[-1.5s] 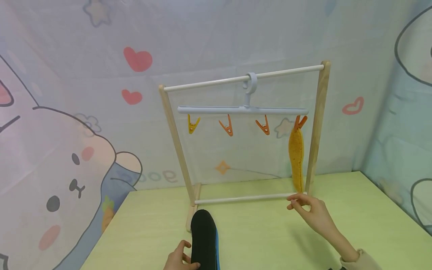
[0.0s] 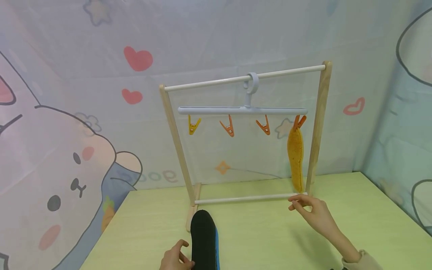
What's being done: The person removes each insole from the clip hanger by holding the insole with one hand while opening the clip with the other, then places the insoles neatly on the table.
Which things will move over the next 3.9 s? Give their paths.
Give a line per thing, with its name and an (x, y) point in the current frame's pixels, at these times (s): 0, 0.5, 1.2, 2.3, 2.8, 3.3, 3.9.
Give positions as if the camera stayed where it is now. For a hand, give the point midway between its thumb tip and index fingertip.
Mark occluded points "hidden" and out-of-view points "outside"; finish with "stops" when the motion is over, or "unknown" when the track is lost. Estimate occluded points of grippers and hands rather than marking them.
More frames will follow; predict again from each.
left hand: (192, 247) (190, 239) (199, 220) (234, 200) (242, 194) (246, 194) (247, 189)
right hand: (284, 197) (288, 193) (291, 191) (298, 166) (295, 148) (291, 134) (291, 127)

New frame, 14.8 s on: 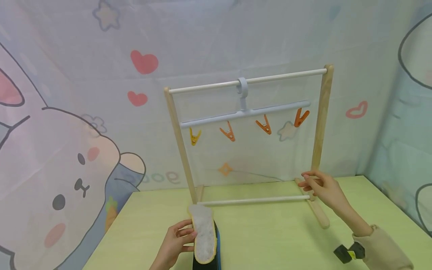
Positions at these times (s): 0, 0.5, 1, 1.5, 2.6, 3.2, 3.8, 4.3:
yellow insole with gray underside: (204, 232) (203, 238) (202, 241) (204, 242) stops
left hand: (197, 220) (196, 225) (197, 227) (197, 233) (197, 245) (194, 246) (196, 238) (205, 214)
right hand: (296, 173) (297, 174) (297, 176) (297, 179) (294, 183) (295, 187) (291, 193) (283, 197)

